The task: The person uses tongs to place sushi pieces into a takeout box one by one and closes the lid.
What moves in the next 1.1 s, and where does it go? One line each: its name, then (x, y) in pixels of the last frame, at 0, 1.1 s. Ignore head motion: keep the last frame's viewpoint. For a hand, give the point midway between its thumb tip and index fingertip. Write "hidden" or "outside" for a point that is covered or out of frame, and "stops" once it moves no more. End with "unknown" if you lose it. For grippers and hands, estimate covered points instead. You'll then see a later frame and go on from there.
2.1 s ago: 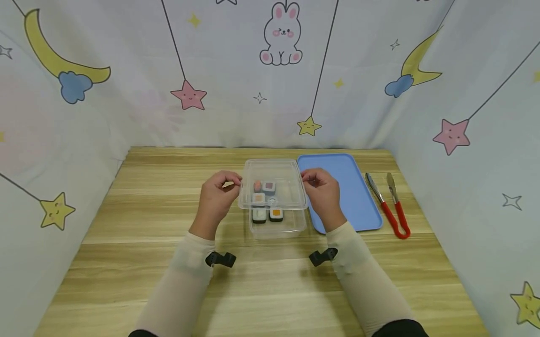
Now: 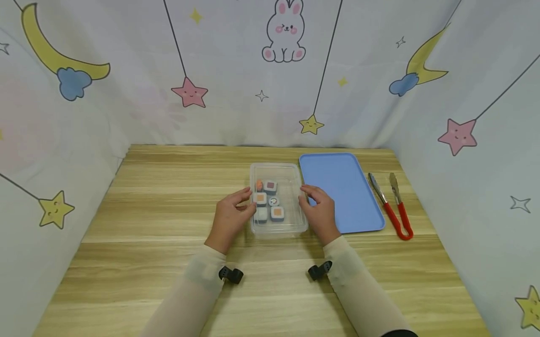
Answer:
left hand: (250, 197) (257, 182)
right hand: (295, 191) (289, 181)

